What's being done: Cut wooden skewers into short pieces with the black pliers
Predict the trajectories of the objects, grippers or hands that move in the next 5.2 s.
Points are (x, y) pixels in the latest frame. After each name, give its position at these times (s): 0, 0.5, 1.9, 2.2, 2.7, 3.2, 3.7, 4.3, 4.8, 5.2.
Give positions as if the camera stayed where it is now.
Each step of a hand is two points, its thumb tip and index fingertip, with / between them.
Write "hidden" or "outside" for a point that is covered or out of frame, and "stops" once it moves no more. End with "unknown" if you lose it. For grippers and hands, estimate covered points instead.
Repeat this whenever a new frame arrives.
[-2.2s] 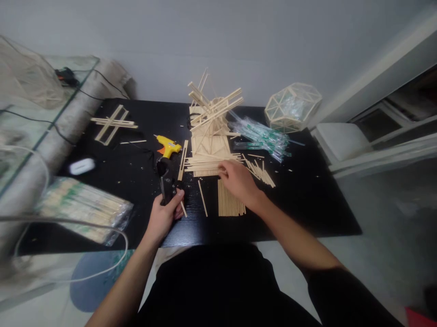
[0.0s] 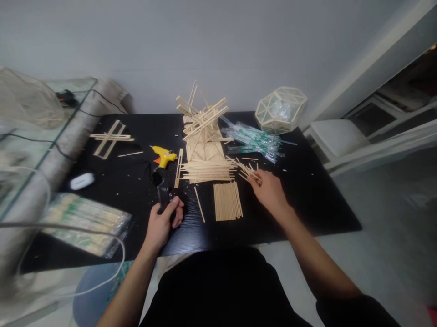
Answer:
black pliers: (162, 190) (159, 195) (205, 201) stops
wooden skewer: (254, 176) (273, 180) (226, 194) stops
left hand: (179, 197)/(182, 206) (161, 199)/(175, 201) (204, 214)/(198, 205) (204, 214)/(198, 208) (206, 213)/(199, 212) (204, 212)/(196, 214) (206, 215)/(200, 212) (203, 212)/(195, 216) (204, 213)/(198, 212) (204, 213)/(196, 217)
right hand: (250, 177)/(250, 177) (260, 176)/(262, 174) (217, 198)/(215, 199) (217, 197)/(214, 200) (218, 195)/(217, 202) (217, 195)/(218, 203) (216, 195)/(227, 213) (213, 194)/(220, 210) stops

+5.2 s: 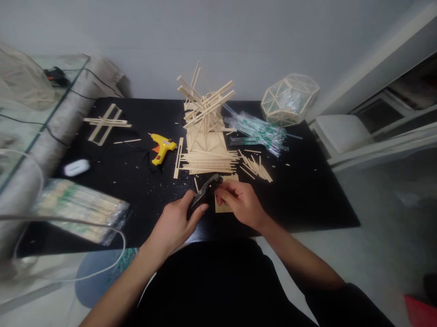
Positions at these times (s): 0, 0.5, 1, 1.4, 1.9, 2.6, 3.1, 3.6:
black pliers: (205, 192) (202, 191) (205, 194) (206, 196) (206, 199) (186, 183) (183, 184) (178, 201)
wooden skewer: (226, 186) (231, 185) (260, 192) (260, 190) (259, 191) (256, 159) (245, 207) (200, 207)
left hand: (204, 204)/(196, 208) (202, 202)/(190, 204) (205, 204)/(190, 202) (207, 204)/(193, 194) (205, 205)/(196, 192) (188, 194)/(182, 191) (193, 196)/(191, 199) (194, 215)/(194, 213)
right hand: (214, 188)/(218, 201) (221, 191)/(219, 186) (220, 195)/(215, 190) (219, 193)/(217, 194) (223, 194)/(221, 197) (256, 158)/(253, 163) (247, 171)/(245, 169) (218, 172)/(226, 173)

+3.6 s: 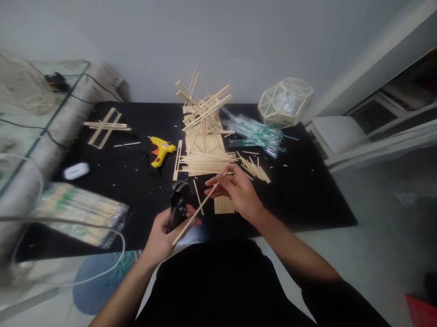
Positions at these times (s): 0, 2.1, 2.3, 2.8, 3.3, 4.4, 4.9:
black pliers: (178, 203) hidden (82, 176) (182, 167) (180, 170) (175, 173) (176, 172)
short wooden guide stick: (198, 195) (185, 208) (194, 191) (195, 188) (196, 185) stops
wooden skewer: (199, 208) hidden (143, 189) (191, 183) stops
right hand: (216, 174)/(225, 175) (191, 201)/(190, 208) (189, 190)/(184, 187) (191, 189)/(189, 184) (194, 188)/(190, 186) (196, 192)/(192, 193) (196, 192)/(191, 192)

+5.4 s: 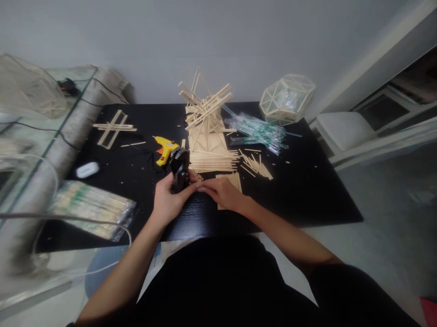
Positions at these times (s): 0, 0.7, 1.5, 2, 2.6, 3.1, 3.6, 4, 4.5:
black pliers: (180, 169) (173, 173) (189, 186) (189, 186) (166, 182) (179, 197) (193, 194) (196, 194) (203, 192)
short wooden guide stick: (199, 180) (199, 180) hidden hidden (204, 187) (190, 183) (203, 188) stops
wooden skewer: (197, 178) (197, 176) (193, 178) (193, 178) (173, 178) (195, 195) (201, 188) (207, 190) (217, 193)
left hand: (200, 183)/(195, 182) (184, 183)/(181, 179) (179, 198)/(177, 181) (169, 199)/(173, 194) (157, 194)/(161, 179) (182, 201)/(179, 210) (193, 197)/(187, 212) (198, 198)/(192, 210) (204, 195)/(197, 209)
right hand: (199, 190)/(193, 189) (199, 189)/(193, 190) (199, 189)/(199, 194) (199, 189)/(199, 195) (199, 189)/(196, 190) (199, 185)/(200, 192) (204, 192)/(201, 200) (208, 193)/(209, 203) (214, 191)/(214, 201)

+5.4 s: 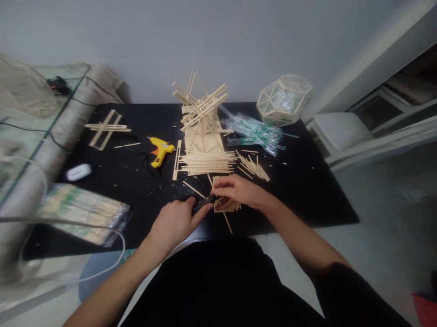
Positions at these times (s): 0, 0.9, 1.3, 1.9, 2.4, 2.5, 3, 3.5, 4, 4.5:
black pliers: (203, 203) (195, 184) (172, 180) (180, 184) (177, 180) (175, 179) (184, 187) (197, 192) stops
wooden skewer: (220, 203) (215, 208) (207, 211) (213, 212) (215, 212) (216, 211) (219, 208) (223, 210) stops
left hand: (209, 207)/(193, 214) (212, 197)/(209, 201) (194, 194)/(187, 199) (198, 193)/(193, 199) (195, 192)/(191, 207) (192, 190)/(189, 203) (188, 195)/(184, 200) (188, 201)/(185, 193) (187, 202)/(185, 196) (188, 203)/(185, 199)
right hand: (209, 192)/(212, 195) (207, 189)/(210, 193) (246, 169)/(247, 171) (218, 189)/(219, 191) (201, 206)/(203, 204) (203, 205)/(205, 203) (209, 198)/(204, 191) (211, 195)/(208, 193) (210, 196)/(209, 199) (209, 197)/(210, 201)

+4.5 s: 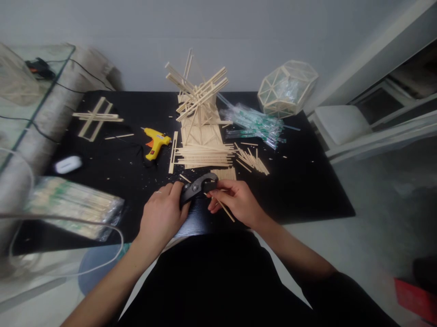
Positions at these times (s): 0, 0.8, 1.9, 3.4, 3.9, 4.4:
black pliers: (197, 187) (163, 169) (160, 177) (154, 178) (184, 177) (198, 185)
wooden skewer: (221, 204) (243, 184) (238, 187) hidden hidden hidden
wooden skewer: hidden hidden hidden (242, 194) (222, 173) (224, 175)
left hand: (185, 197)/(182, 193) (171, 181)/(171, 187) (173, 186)/(176, 188) (172, 184)/(174, 190) (184, 189)/(183, 177) (194, 197)/(194, 184)
right hand: (207, 191)/(207, 195) (239, 173)/(237, 165) (235, 176)/(237, 172) (254, 155)/(252, 157) (215, 176)/(215, 173) (212, 181)/(212, 181)

